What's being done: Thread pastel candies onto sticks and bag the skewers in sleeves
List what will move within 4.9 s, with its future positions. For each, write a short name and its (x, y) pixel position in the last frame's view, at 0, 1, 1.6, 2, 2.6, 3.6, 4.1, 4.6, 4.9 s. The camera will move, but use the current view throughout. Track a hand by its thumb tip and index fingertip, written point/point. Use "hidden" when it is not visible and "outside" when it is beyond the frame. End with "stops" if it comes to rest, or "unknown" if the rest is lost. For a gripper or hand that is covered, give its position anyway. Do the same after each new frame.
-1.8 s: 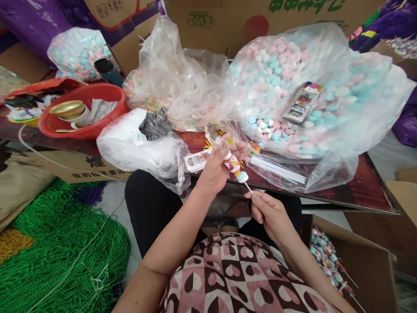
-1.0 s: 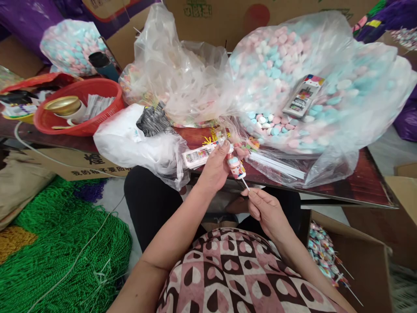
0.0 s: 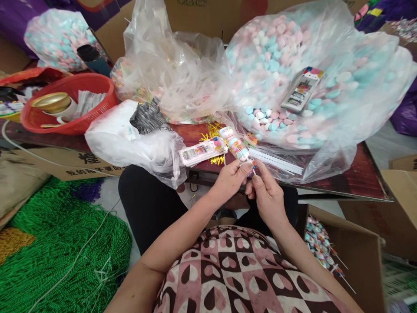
pastel candy skewer: (238, 150) (234, 150) (265, 162) (266, 162) (237, 139) (202, 131) stops
clear printed candy sleeve: (235, 144) (233, 144) (269, 158) (271, 157) (238, 134) (201, 127) stops
left hand: (253, 162)/(249, 173) (248, 159)/(250, 166) (264, 178)/(255, 180) (264, 176)/(256, 184) (237, 148)/(234, 159) (206, 138)/(211, 150) stops
right hand: (254, 175)/(254, 159) (248, 178)/(246, 187) (255, 161)/(259, 155) (259, 160)/(257, 156) (281, 153)/(275, 153) (235, 145)/(233, 145) (236, 143)/(236, 146) (231, 145)/(230, 147) (235, 141)/(234, 146)

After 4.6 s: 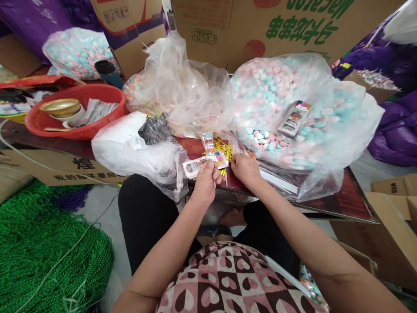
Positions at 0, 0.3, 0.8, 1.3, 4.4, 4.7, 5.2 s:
pastel candy skewer: (209, 147) (208, 147) (211, 147) (216, 147) (228, 150) (230, 151) (252, 162)
clear printed candy sleeve: (208, 143) (207, 143) (211, 143) (216, 144) (229, 146) (230, 147) (255, 158)
gold twist tie: hidden (234, 156) (235, 160) (229, 160) (226, 166) (229, 168) (238, 183)
left hand: (214, 155)/(216, 166) (213, 155)/(216, 166) (216, 156)/(219, 167) (221, 158)/(222, 168) (225, 160)/(224, 173) (227, 162)/(229, 175) (242, 173)/(238, 191)
right hand: (233, 161)/(232, 162) (237, 157)/(236, 162) (234, 158)/(233, 162) (232, 159)/(227, 156) (231, 168)/(226, 168) (234, 168)/(231, 172) (242, 178)/(233, 174)

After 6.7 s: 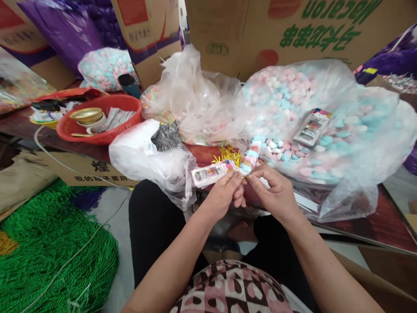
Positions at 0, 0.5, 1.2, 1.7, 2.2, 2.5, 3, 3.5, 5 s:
pastel candy skewer: (251, 157) (242, 159) (251, 152) (246, 148) (248, 157) (244, 159) (242, 162) (240, 155) (266, 166)
clear printed candy sleeve: (252, 154) (242, 155) (252, 148) (247, 144) (250, 154) (245, 157) (243, 159) (240, 152) (269, 161)
gold twist tie: (244, 177) (243, 177) (249, 176) (244, 174) (244, 173) (247, 179) (244, 178) (245, 180) (255, 186)
left hand: (244, 171)/(244, 183) (247, 173)/(246, 179) (249, 171)/(247, 174) (237, 160)/(238, 171) (244, 168)/(239, 176) (242, 169)/(239, 179) (241, 169)/(239, 179) (242, 175)/(238, 179) (253, 164)/(258, 171)
right hand: (249, 175)/(249, 182) (249, 174)/(247, 182) (253, 168)/(251, 174) (246, 166)/(245, 171) (246, 171)/(246, 177) (250, 177)/(245, 170) (245, 174)/(238, 173) (245, 171)/(244, 175) (263, 188)/(256, 193)

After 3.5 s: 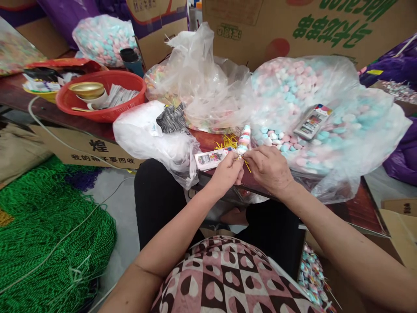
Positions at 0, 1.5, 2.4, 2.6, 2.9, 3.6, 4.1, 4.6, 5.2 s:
pastel candy skewer: (244, 141) (269, 150) (308, 206) (337, 248) (355, 267) hidden hidden hidden hidden
clear printed candy sleeve: (245, 137) (272, 145) (310, 202) (338, 244) (357, 269) hidden hidden hidden hidden
gold twist tie: (246, 163) (256, 168) (301, 226) (328, 266) hidden hidden hidden hidden hidden
clear plastic bag with white sticks: (302, 181) (302, 181) (302, 181) (302, 181) (302, 181) (302, 181) (302, 181) (291, 176) (296, 177)
left hand: (244, 159)/(240, 163) (258, 147)/(261, 155) (290, 219)/(294, 190) (287, 198)/(286, 182) (279, 188)/(277, 181) (249, 164)/(252, 161) (219, 160)/(221, 150) (235, 156)/(239, 149) (246, 154)/(252, 153)
right hand: (247, 156)/(245, 160) (263, 170)/(257, 175) (305, 222)/(295, 221) (330, 261)/(323, 264) (342, 262)/(338, 267) (284, 208)/(278, 202) (274, 167)/(266, 166) (274, 169)/(269, 166) (269, 165)/(264, 162)

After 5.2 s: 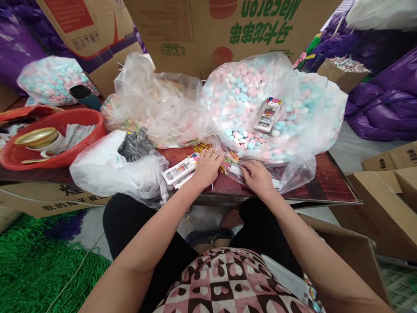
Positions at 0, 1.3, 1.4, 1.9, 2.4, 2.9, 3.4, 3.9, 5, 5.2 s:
clear plastic bag with white sticks: (266, 173) (261, 176) (259, 176) (255, 175) (257, 176) (259, 179) (261, 177) (260, 177) (261, 182) (257, 185)
left hand: (218, 162)/(224, 158) (211, 183)/(214, 183) (212, 183)/(214, 184) (213, 184)/(213, 185) (211, 176)/(212, 174) (209, 176)/(209, 176) (211, 166)/(211, 166) (209, 156)/(207, 157) (216, 155)/(218, 159) (213, 156)/(216, 160)
right hand: (242, 167)/(238, 165) (225, 176)/(219, 169) (220, 179)/(214, 169) (221, 175)/(219, 176) (218, 175)/(215, 177) (216, 178)/(212, 179) (219, 170)/(221, 172) (217, 174)/(219, 173) (217, 164)/(214, 166) (227, 158)/(221, 159)

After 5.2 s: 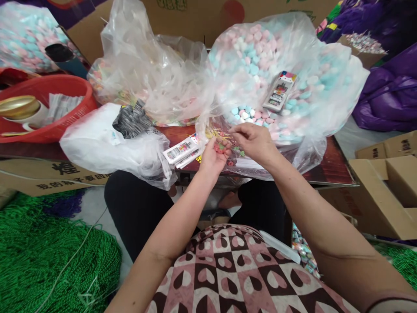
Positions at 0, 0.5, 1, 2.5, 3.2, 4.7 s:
clear plastic bag with white sticks: (264, 163) (271, 159) stops
left hand: (217, 135)/(220, 139) (215, 137)/(219, 141) (219, 138)/(222, 142) (220, 141)/(224, 144) (224, 141)/(227, 144) (220, 141)/(222, 144)
right hand: (233, 136)/(226, 137) (229, 162)/(227, 162) (236, 151)/(233, 152) (235, 143)/(230, 141) stops

